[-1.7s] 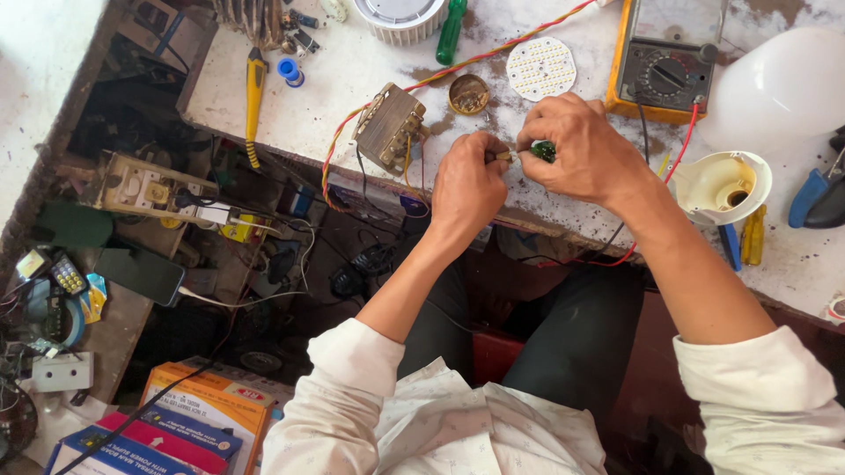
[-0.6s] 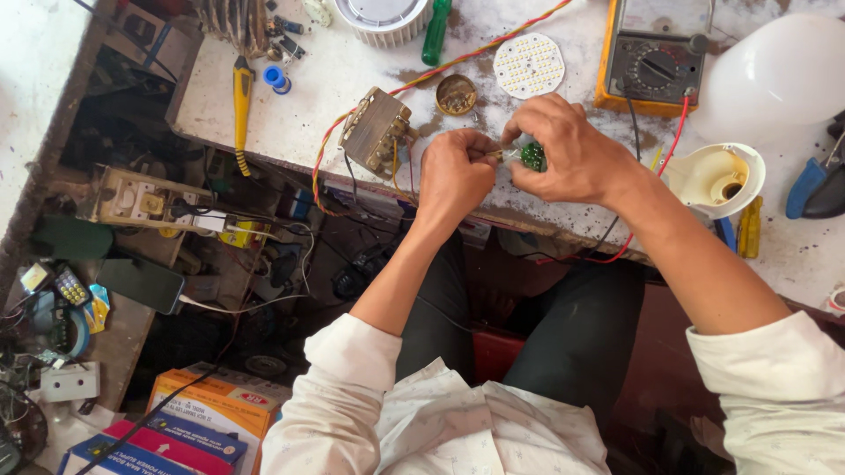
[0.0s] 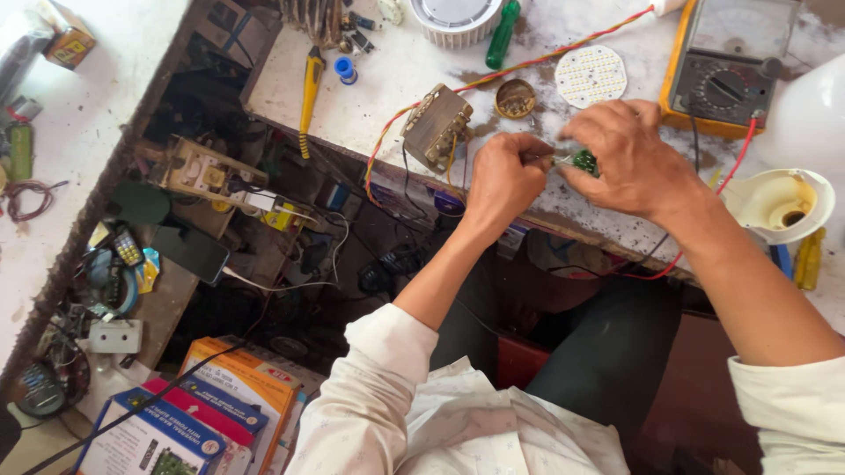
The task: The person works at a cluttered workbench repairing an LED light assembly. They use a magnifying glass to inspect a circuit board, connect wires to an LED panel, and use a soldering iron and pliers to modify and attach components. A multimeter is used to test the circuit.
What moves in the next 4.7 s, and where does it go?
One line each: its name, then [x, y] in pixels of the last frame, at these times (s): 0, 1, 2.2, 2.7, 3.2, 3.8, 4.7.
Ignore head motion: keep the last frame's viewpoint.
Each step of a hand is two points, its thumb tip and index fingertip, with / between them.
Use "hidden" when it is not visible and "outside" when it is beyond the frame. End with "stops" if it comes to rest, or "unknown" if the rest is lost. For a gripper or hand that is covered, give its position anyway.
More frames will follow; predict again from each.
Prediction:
green circuit board: [584, 162] [563, 163] [561, 164] [569, 158] [576, 152] [554, 147] [589, 149]
black lead with yellow connector: [544, 160] [526, 152] hidden [512, 141] [512, 141] [519, 129] [532, 144]
left hand: [540, 160]/[545, 148] [479, 222]/[469, 226] [445, 204]/[456, 222] [451, 204]/[448, 211] [517, 205]/[516, 168] [526, 154]/[523, 139] [535, 162]/[533, 131]
right hand: [564, 174]/[565, 141] [531, 164]/[537, 155] [419, 162]/[456, 97] [513, 140]/[536, 111] [573, 149]/[578, 139] [537, 151]/[544, 141] [627, 130]/[636, 119]

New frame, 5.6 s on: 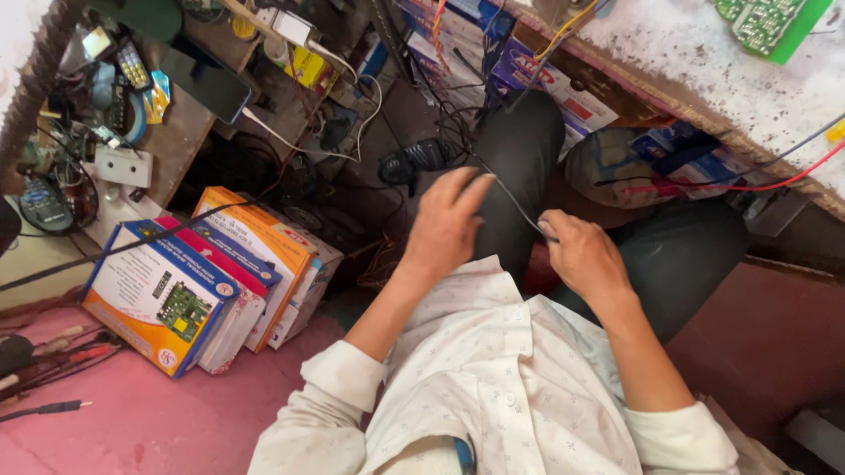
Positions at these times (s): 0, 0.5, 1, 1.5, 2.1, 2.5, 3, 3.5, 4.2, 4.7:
black power cord with plug: [512, 201] [422, 175] [313, 91] [269, 39] [276, 16] outside [261, 1] outside stops
red multimeter probe with lead: [746, 186] [746, 186] [746, 186] [746, 186] [746, 186] [746, 186] [746, 186] [746, 186] [642, 253] [627, 245]
black multimeter probe with lead: [647, 181] [647, 181] [647, 181] [647, 181] [647, 181] [647, 181] [647, 181] [647, 181] [597, 236] [536, 196]
left hand: [475, 221]/[486, 183] [420, 195]/[430, 169] [316, 94]/[347, 84] [273, 30]/[285, 32] [289, 26]/[287, 24] [290, 7]/[287, 15] outside/[278, 6] [459, 138]/[459, 149] [588, 215]/[606, 214] [558, 193]/[561, 184]
right hand: [547, 234]/[545, 223] [467, 188]/[462, 175] [354, 138]/[336, 102] [520, 179]/[521, 157] [545, 190]/[545, 179] [549, 198]/[549, 186] [566, 235]/[565, 225] [671, 195]/[704, 183] [676, 260]/[649, 250] [700, 253]/[677, 256]

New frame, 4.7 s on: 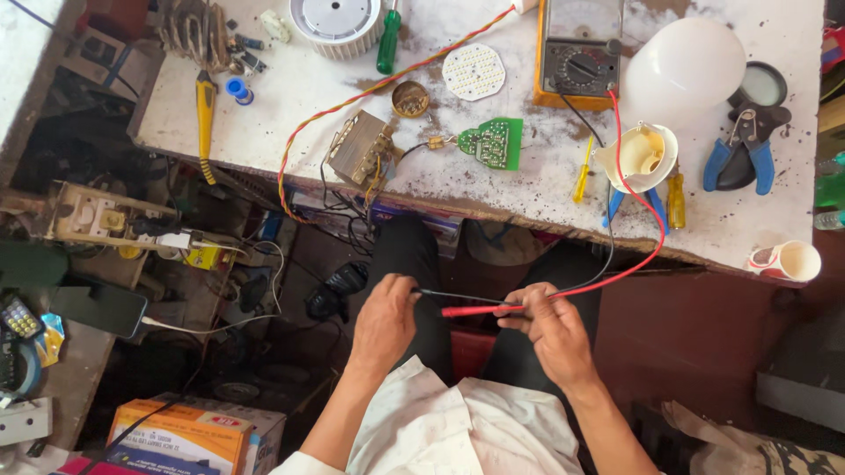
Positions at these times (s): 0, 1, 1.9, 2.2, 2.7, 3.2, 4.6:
red multimeter probe with lead: [486, 310] [731, 284] [607, 33] [603, 44] [609, 10] [581, 38] [579, 32]
black multimeter probe with lead: [415, 292] [433, 237] [432, 220] [440, 224] [433, 230] [433, 230] [433, 211]
left hand: [415, 293]/[414, 285] [446, 249]/[444, 234] [440, 231]/[444, 218] [446, 234]/[452, 223] [439, 242]/[444, 229] [440, 242]/[445, 229] [442, 209]/[443, 193]
right hand: [536, 296]/[524, 304] [693, 287]/[715, 308] [580, 65]/[599, 57] [576, 75]/[591, 72] [590, 52]/[600, 52] [568, 82]/[591, 72] [563, 80]/[571, 73]

